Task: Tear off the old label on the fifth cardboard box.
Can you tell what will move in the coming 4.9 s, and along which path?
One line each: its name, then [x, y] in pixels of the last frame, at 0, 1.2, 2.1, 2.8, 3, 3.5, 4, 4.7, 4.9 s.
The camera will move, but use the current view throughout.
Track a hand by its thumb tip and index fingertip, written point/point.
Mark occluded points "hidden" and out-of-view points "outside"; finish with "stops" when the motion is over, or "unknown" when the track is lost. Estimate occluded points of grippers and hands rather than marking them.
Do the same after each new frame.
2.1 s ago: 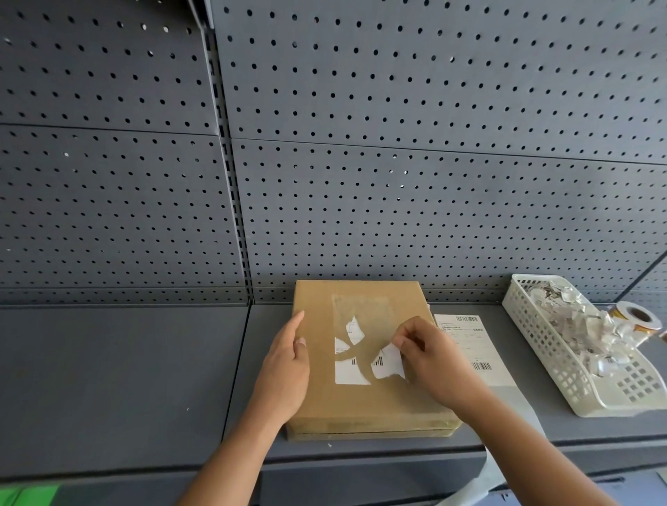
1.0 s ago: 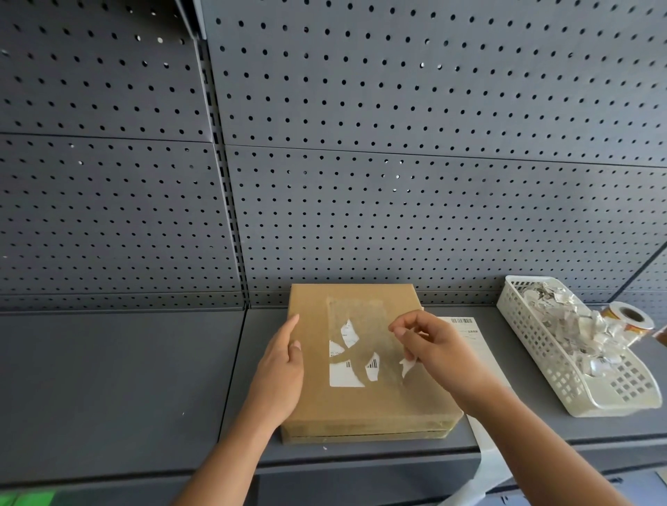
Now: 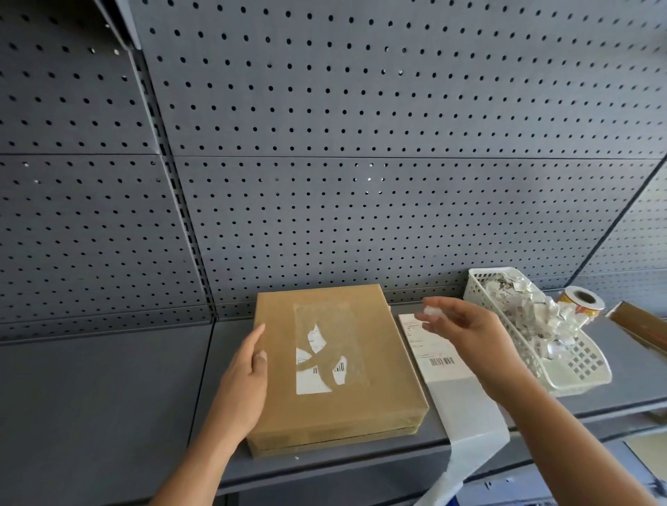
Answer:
torn white label piece: [432, 312] [560, 321] hidden hidden hidden hidden hidden hidden hidden
white label corner piece: [311, 382] [311, 382] [311, 382] [311, 382] [311, 382] [311, 382] [309, 385] [325, 376] [337, 366]
right hand: [429, 315]/[425, 302] [554, 316]/[556, 316] [478, 289]/[469, 282] [321, 363]/[304, 371] [317, 360]/[300, 370] [318, 362]/[302, 370] [308, 373]/[302, 374] [328, 353]/[320, 362] [337, 338]/[333, 346]

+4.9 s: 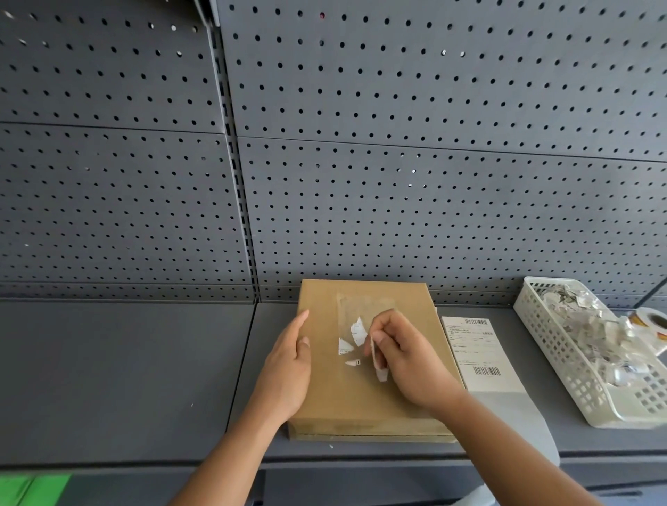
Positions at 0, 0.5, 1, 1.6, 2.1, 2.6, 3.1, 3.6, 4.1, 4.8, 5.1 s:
white label corner piece: [378, 362] [399, 336] [398, 335] hidden hidden hidden hidden hidden hidden hidden hidden
right hand: [381, 333]/[376, 341] [395, 339]/[385, 321] [403, 331]/[395, 330] [377, 315]/[363, 315] [377, 311]/[364, 317] [375, 313]/[363, 320] [379, 313]/[365, 316] [371, 315]/[365, 319] [367, 316]/[363, 317] [369, 316]/[363, 317] [370, 321]/[362, 325]

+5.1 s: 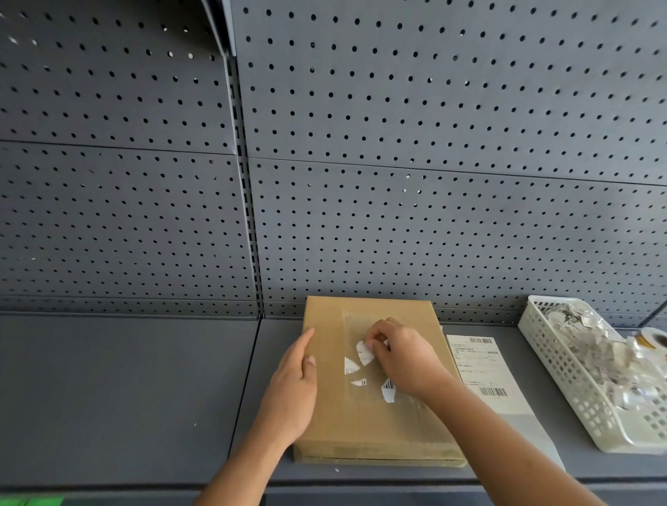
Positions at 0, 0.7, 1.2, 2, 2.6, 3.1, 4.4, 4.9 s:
white label corner piece: hidden [384, 350] [425, 342] [651, 356] [641, 356] [645, 356] hidden hidden
pointed white label fragment: [366, 352] [384, 350] [425, 342] [652, 356] [642, 356] [646, 356] hidden hidden
left hand: [309, 352]/[313, 323] [310, 352]/[315, 322] [309, 352]/[314, 323] [314, 351]/[321, 324] [316, 353]/[327, 325] [316, 352]/[324, 325] [314, 351]/[319, 322] [310, 353]/[315, 324]
right hand: [376, 340]/[367, 344] [386, 340]/[386, 350] [427, 343]/[426, 343] outside/[651, 353] [660, 362]/[641, 360] [652, 354]/[642, 359] [426, 331]/[415, 329] [358, 352]/[347, 356]

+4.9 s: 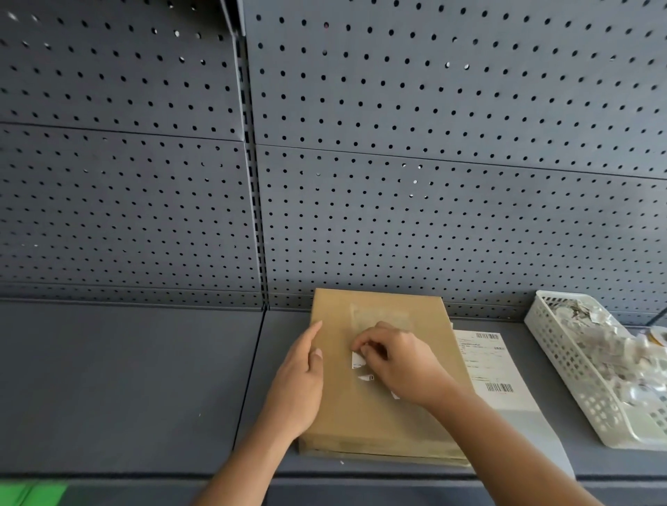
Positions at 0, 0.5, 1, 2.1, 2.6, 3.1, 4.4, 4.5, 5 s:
triangular white label scrap: [357, 361] [356, 360] [356, 362] hidden hidden hidden [386, 345] [384, 348] [383, 349]
right hand: [365, 346]/[354, 349] [362, 348]/[354, 351] [357, 355]/[353, 354] [383, 334]/[370, 340] [385, 330]/[372, 343] [385, 333]/[372, 345] [379, 346]/[374, 345] [376, 352]/[375, 347] [374, 355]/[378, 350]

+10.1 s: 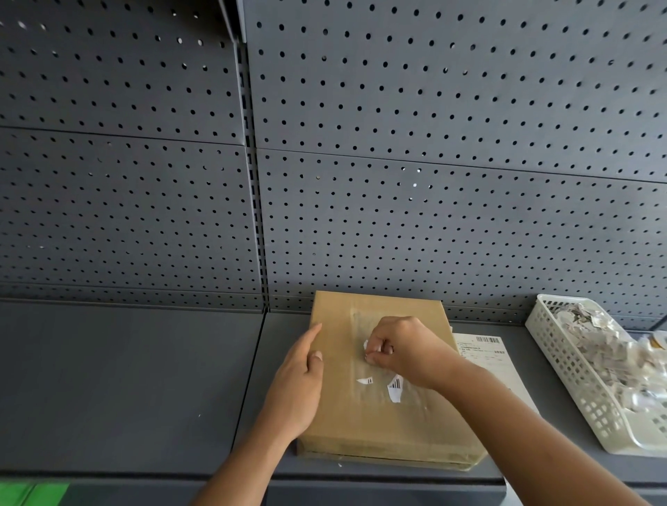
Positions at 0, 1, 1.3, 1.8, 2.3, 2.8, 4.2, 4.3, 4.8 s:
triangular white label scrap: hidden hidden hidden hidden [383, 323] [507, 333] [665, 351] [664, 349] outside
narrow white label strip: [367, 347] [367, 346] [368, 345] [366, 344] [383, 323] [509, 333] outside outside outside
right hand: [370, 356]/[373, 358] [373, 351]/[375, 358] [378, 342]/[377, 346] [370, 348]/[369, 350] [391, 315]/[388, 320] [520, 328]/[518, 329] [664, 356]/outside [664, 351]/outside outside

